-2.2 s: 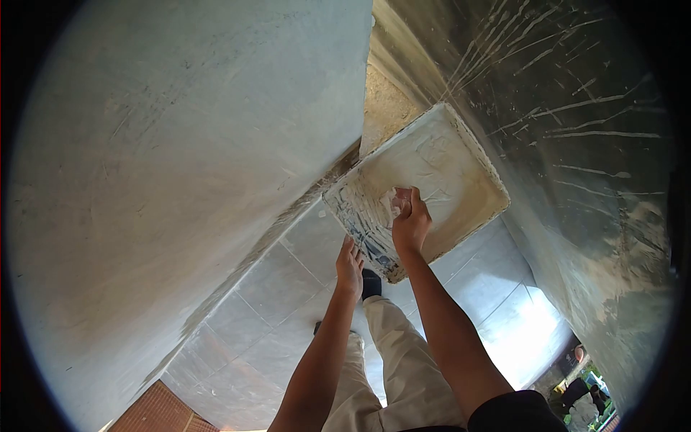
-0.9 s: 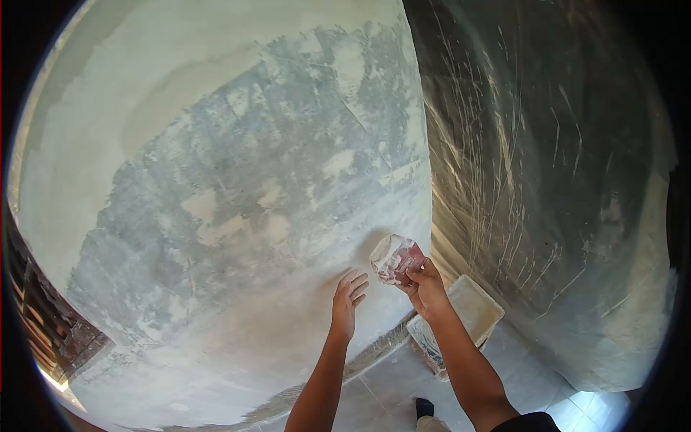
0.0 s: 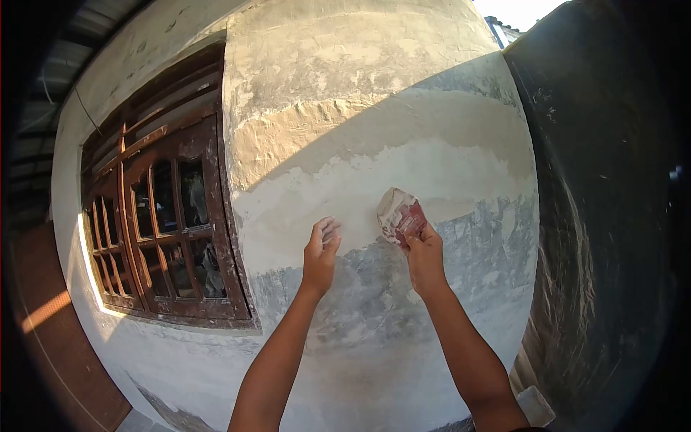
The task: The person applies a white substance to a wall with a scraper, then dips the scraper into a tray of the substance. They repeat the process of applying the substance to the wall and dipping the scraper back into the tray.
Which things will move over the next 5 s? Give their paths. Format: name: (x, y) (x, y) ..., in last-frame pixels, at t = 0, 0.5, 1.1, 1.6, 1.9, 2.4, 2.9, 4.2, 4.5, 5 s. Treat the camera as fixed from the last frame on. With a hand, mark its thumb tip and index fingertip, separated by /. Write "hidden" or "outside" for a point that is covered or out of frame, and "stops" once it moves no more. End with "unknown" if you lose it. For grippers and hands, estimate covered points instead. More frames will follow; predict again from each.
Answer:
red plaster-covered scraper: (401, 217) (340, 173) (343, 158) (357, 140) (358, 139) (350, 145) (333, 158) (356, 160) (339, 153) (409, 177)
left hand: (337, 235)/(333, 218) (301, 191)/(293, 162) (306, 161)/(297, 138) (306, 165)/(292, 143) (307, 167)/(294, 145) (307, 166)/(294, 146) (302, 163)/(287, 145) (302, 166)/(291, 148) (304, 166)/(291, 148) (332, 177)/(324, 158)
right hand: (405, 232)/(402, 215) (336, 198)/(332, 174) (352, 154)/(349, 129) (360, 132)/(361, 111) (355, 136)/(357, 115) (357, 137)/(359, 118) (338, 153)/(337, 132) (365, 152)/(373, 134) (346, 146)/(354, 127) (420, 169)/(427, 150)

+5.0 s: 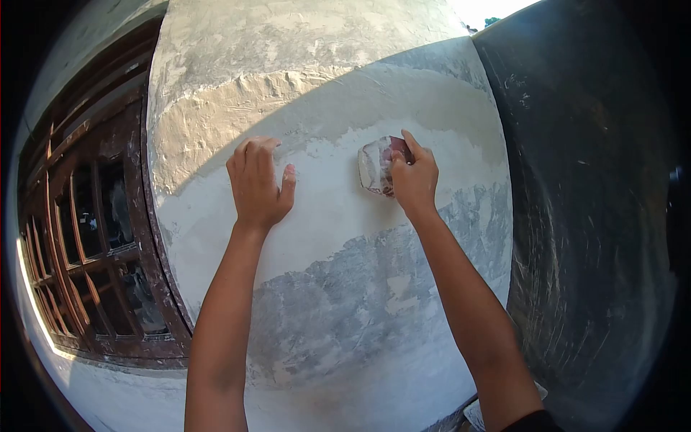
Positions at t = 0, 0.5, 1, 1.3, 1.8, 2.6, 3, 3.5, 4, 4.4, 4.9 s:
red plaster-covered scraper: (382, 165) (468, 233) (501, 318) (497, 362) (501, 407) (500, 399) (501, 400) (501, 407) (491, 409) (505, 359) (511, 276)
left hand: (286, 167)/(276, 141) (452, 251)/(455, 233) (486, 330)/(488, 319) (482, 371)/(483, 362) (477, 419)/(469, 411) (479, 421)/(467, 427) (480, 423)/(469, 428) (482, 425)/(469, 430) (472, 419)/(465, 421) (492, 367)/(487, 362) (502, 295)/(493, 280)
right hand: (397, 155)/(404, 132) (479, 223)/(478, 207) (508, 313)/(509, 300) (504, 356)/(507, 346) (506, 406)/(511, 397) (505, 401)/(502, 393) (506, 400)/(503, 393) (506, 406)/(504, 399) (497, 407)/(500, 400) (511, 359)/(512, 354) (519, 278)/(515, 269)

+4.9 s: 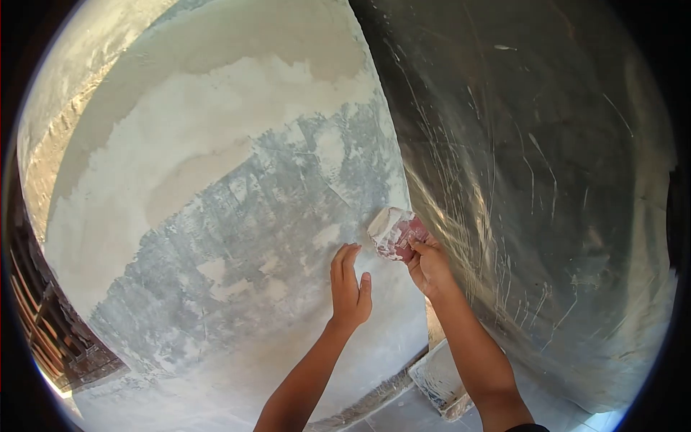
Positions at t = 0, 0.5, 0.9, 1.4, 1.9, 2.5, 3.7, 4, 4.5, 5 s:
red plaster-covered scraper: (397, 234) (296, 130) (144, 94) (166, 107) (198, 79) (178, 65) (207, 49) (227, 47) (215, 48) (192, 63)
left hand: (367, 271)/(357, 246) (205, 176)/(194, 135) (109, 136)/(97, 109) (112, 141)/(96, 117) (115, 138)/(101, 115) (141, 123)/(127, 96) (140, 124)/(126, 98) (140, 125)/(125, 100) stops
right hand: (411, 237)/(405, 223) (315, 136)/(305, 111) (169, 126)/(154, 95) (169, 139)/(153, 109) (212, 73)/(197, 40) (190, 42)/(185, 25) (209, 38)/(211, 19) (232, 36)/(237, 15) (219, 37)/(220, 18) (197, 51)/(196, 32)

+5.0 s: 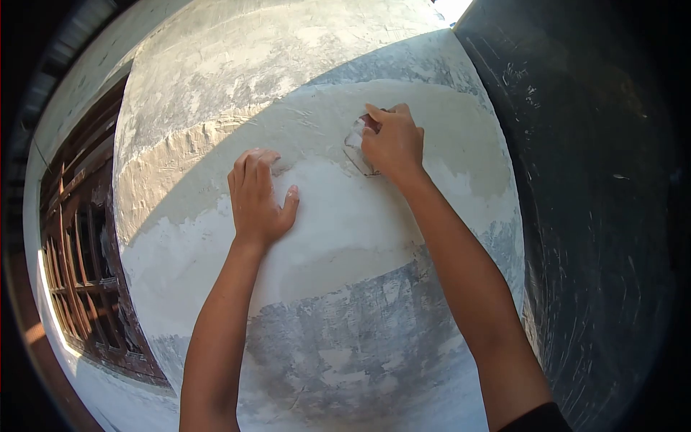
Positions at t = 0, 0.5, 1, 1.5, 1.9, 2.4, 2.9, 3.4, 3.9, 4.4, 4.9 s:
red plaster-covered scraper: (360, 144) (360, 135) (391, 150) (397, 136) (365, 141) (429, 201) (466, 292) (504, 395) outside outside outside
left hand: (290, 189)/(279, 155) (290, 189)/(279, 156) (294, 191)/(283, 158) (294, 193)/(283, 160) (296, 193)/(287, 160) (300, 189)/(295, 162) (442, 309)/(445, 285) (487, 407)/(489, 392) outside outside outside
right hand: (369, 133)/(365, 110) (371, 122)/(374, 101) (403, 136)/(412, 117) (408, 125)/(423, 109) (378, 129)/(395, 105) (439, 184)/(447, 159) (477, 276)/(475, 256) (514, 387)/(511, 372) outside outside outside

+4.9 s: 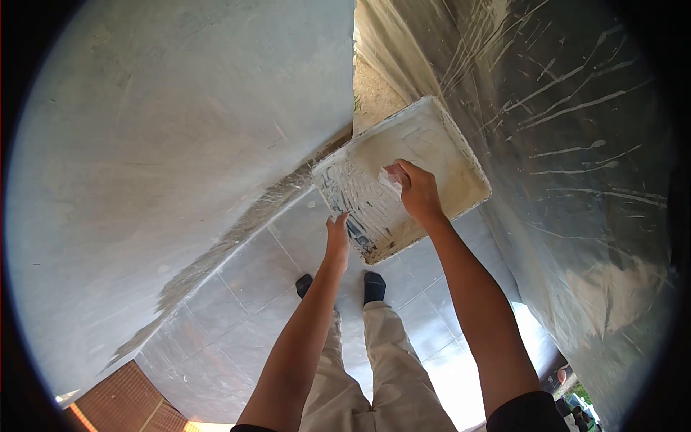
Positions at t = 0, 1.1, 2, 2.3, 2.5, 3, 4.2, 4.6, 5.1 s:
red plaster-covered scraper: (392, 178) (408, 196) (376, 215) (398, 183) (395, 183) (399, 184) (369, 205) (357, 209) (358, 209)
left hand: (345, 211)/(339, 212) (351, 219)/(331, 219) (341, 223)/(329, 221) (340, 221)/(333, 216) (341, 221)/(333, 215) (340, 222)/(332, 215) (335, 220)/(328, 216) (324, 220)/(321, 216) (319, 221)/(318, 218)
right hand: (404, 174)/(399, 161) (419, 189)/(418, 174) (391, 206)/(395, 192) (410, 180)/(410, 165) (406, 180)/(404, 166) (408, 176)/(409, 162) (380, 198)/(384, 183) (367, 201)/(373, 186) (368, 199)/(369, 189)

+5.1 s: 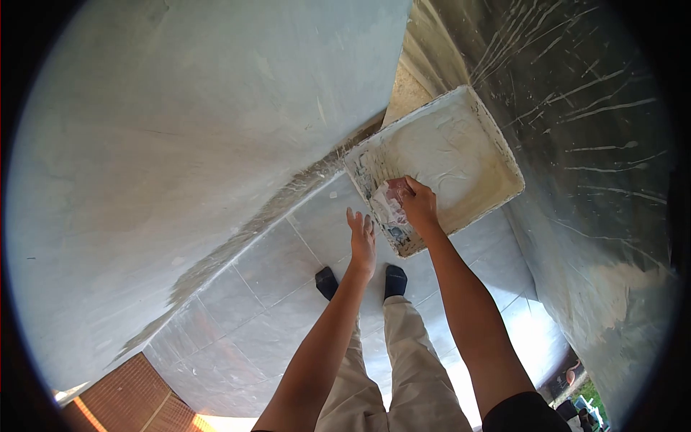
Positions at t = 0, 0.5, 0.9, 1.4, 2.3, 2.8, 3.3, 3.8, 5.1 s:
red plaster-covered scraper: (391, 200) (408, 165) hidden hidden hidden hidden hidden hidden hidden
left hand: (353, 212)/(348, 208) (329, 194)/(324, 176) unknown
right hand: (402, 190)/(402, 179) (429, 160)/(422, 145) unknown

